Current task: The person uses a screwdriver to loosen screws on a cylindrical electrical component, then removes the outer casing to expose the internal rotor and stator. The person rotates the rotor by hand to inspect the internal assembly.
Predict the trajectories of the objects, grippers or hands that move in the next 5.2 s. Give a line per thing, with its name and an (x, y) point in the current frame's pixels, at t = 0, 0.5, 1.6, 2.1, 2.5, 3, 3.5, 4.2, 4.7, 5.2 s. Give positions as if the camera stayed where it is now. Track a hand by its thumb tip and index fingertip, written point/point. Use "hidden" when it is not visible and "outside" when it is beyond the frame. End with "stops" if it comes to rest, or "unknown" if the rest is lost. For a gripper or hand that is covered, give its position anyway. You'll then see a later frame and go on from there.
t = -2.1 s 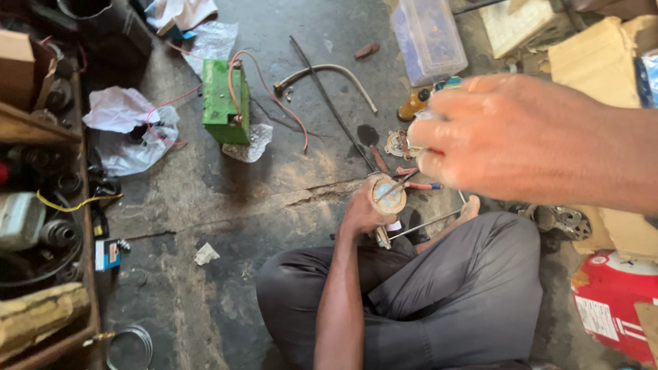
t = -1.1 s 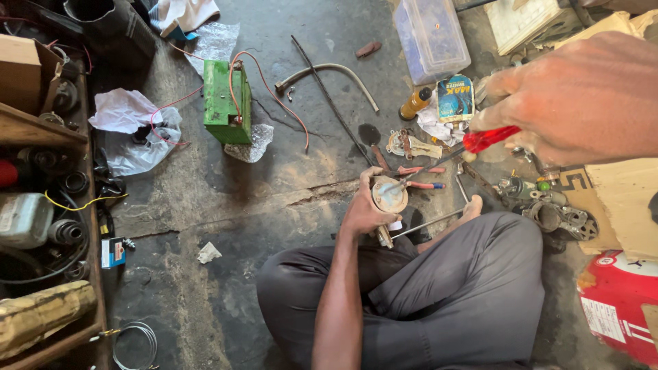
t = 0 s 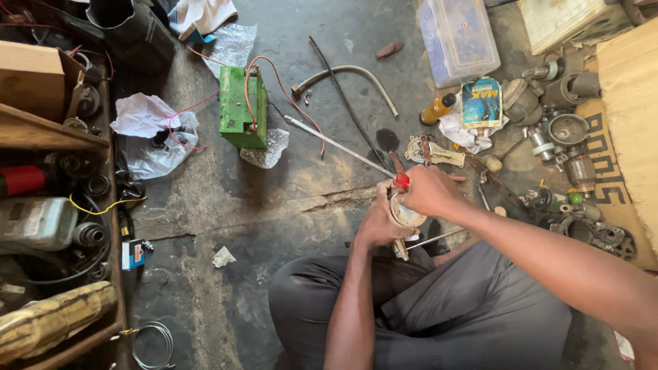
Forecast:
red-handled screwdriver: (355, 155) (413, 108) (533, 224) (510, 191) (469, 166) (479, 166) (476, 167) (471, 173) (439, 196) (458, 194)
left hand: (414, 233)/(395, 183) (417, 234)/(398, 186) (419, 230)/(396, 176) (415, 232)/(417, 198) (420, 234)/(420, 195) (420, 234)/(425, 196) (420, 236)/(427, 195) (419, 236)/(426, 196) (418, 232)/(413, 174) (418, 231)/(416, 187)
right hand: (401, 199)/(407, 195) (436, 156)/(439, 148) (601, 260)/(570, 218) (595, 203)/(564, 178) (553, 147)/(531, 134) (577, 141)/(527, 123) (568, 143)/(569, 117) (572, 152)/(576, 127) (498, 181)/(490, 160) (522, 188)/(521, 164)

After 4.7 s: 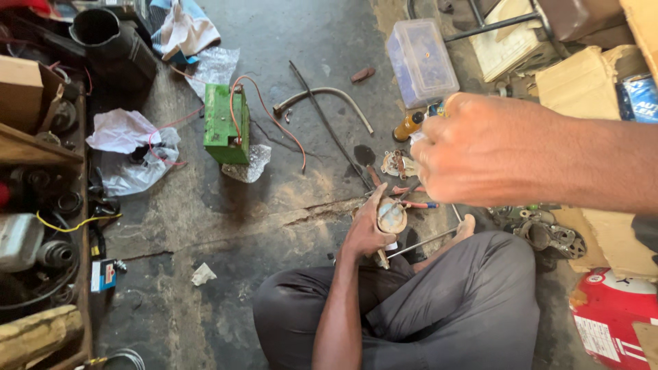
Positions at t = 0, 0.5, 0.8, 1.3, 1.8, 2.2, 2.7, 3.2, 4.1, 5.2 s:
red-handled screwdriver: (409, 190) (425, 188) (442, 186) (441, 195) (430, 192) (445, 186) (444, 185) (445, 185) (438, 189) (428, 187)
left hand: (394, 238)/(385, 184) (394, 238)/(389, 196) (395, 237)/(390, 195) (394, 238)/(388, 194) (394, 239)/(387, 195) (394, 238)/(394, 205) (396, 239)/(395, 205) (395, 241)/(398, 201) (392, 236)/(387, 193) (392, 236)/(387, 194)
right hand: (456, 171)/(448, 155) (477, 177)/(473, 157) (476, 181)/(501, 171) (469, 185)/(465, 149) (489, 183)/(487, 166) (487, 183)/(489, 162) (494, 181)/(493, 162) (485, 182)/(497, 155) (469, 202)/(466, 170) (492, 174)/(495, 158)

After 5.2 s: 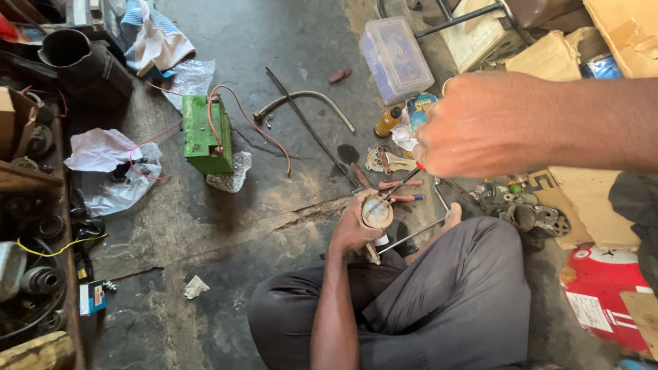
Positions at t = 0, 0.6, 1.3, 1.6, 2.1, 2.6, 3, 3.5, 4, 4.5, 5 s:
red-handled screwdriver: (407, 179) (415, 183) (428, 180) (421, 182) (419, 178) (418, 178) (422, 179) (419, 178) (415, 173) (416, 169) (421, 173)
right hand: (465, 160)/(466, 144) (448, 182)/(440, 146) (477, 172)/(465, 163) (442, 177)/(478, 158) (450, 166)/(475, 144) (471, 159)/(477, 139) (458, 169)/(483, 146) (468, 172)/(457, 142) (463, 164)/(435, 140) (453, 162)/(432, 132) (441, 166)/(428, 162)

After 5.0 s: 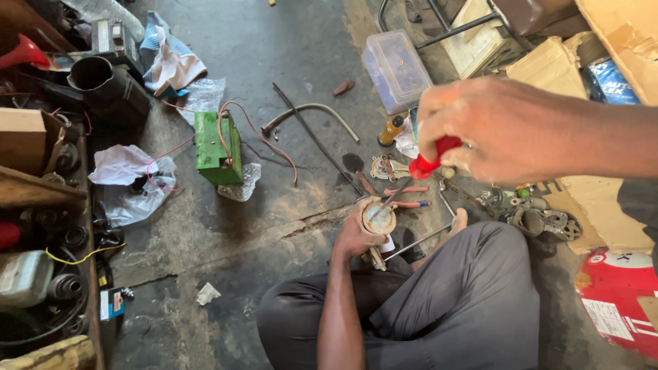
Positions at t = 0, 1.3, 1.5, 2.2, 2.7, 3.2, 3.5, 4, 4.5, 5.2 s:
red-handled screwdriver: (411, 176) (410, 173) (413, 177) (411, 169) (431, 198) (419, 187) (462, 239) (415, 316) stops
cylindrical starter motor: (378, 220) (376, 221) (376, 221) (376, 221) (371, 223) (369, 221) (370, 222) (366, 219) (365, 224) (361, 228)
right hand: (428, 167)/(418, 165) (457, 156)/(423, 147) (446, 137)/(465, 134) (445, 151)/(467, 122) (461, 177)/(488, 166) (446, 190)/(463, 162) (507, 256)/(518, 253) (481, 318)/(479, 314) (371, 224)/(369, 221) (369, 228)/(365, 222)

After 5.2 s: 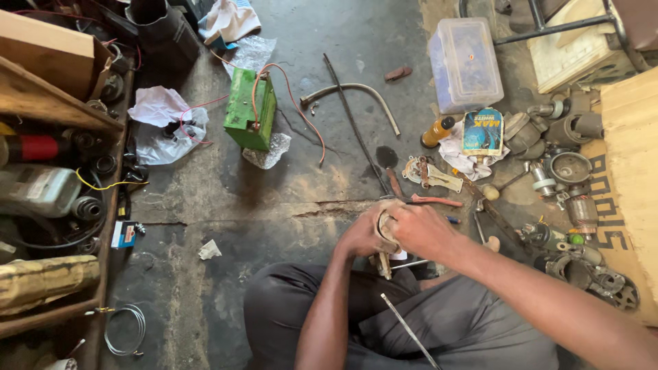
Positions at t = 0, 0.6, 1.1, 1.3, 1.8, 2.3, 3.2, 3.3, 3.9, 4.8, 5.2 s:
right hand: (394, 233)/(392, 225) (399, 236)/(392, 226) (389, 228)/(389, 220) (388, 228)/(388, 221) (391, 225)/(391, 216) (400, 225)/(384, 217) (392, 225)/(387, 215) (394, 227)/(386, 222) (391, 232)/(388, 228) (392, 225)/(390, 217) (412, 207)/(406, 199)

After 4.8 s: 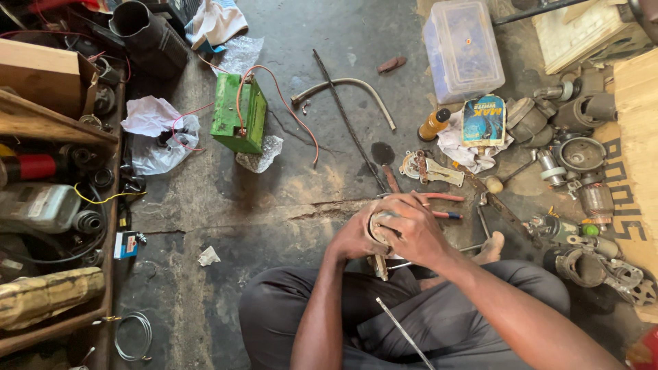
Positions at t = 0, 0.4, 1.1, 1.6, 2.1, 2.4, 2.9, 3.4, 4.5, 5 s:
long thin bolt: hidden hidden (454, 170) (418, 178) stops
long thin bolt: hidden hidden hidden hidden (410, 219) (416, 223) (451, 179) (422, 165) (413, 174) (413, 174)
right hand: (380, 230)/(378, 222) (400, 211)/(394, 202) (472, 162)/(466, 158) (435, 174)/(435, 177) (412, 212)/(412, 193) (419, 213)/(418, 208) (458, 169)/(454, 172) (436, 169)/(431, 180) (382, 241)/(406, 204) (396, 253)/(398, 213)

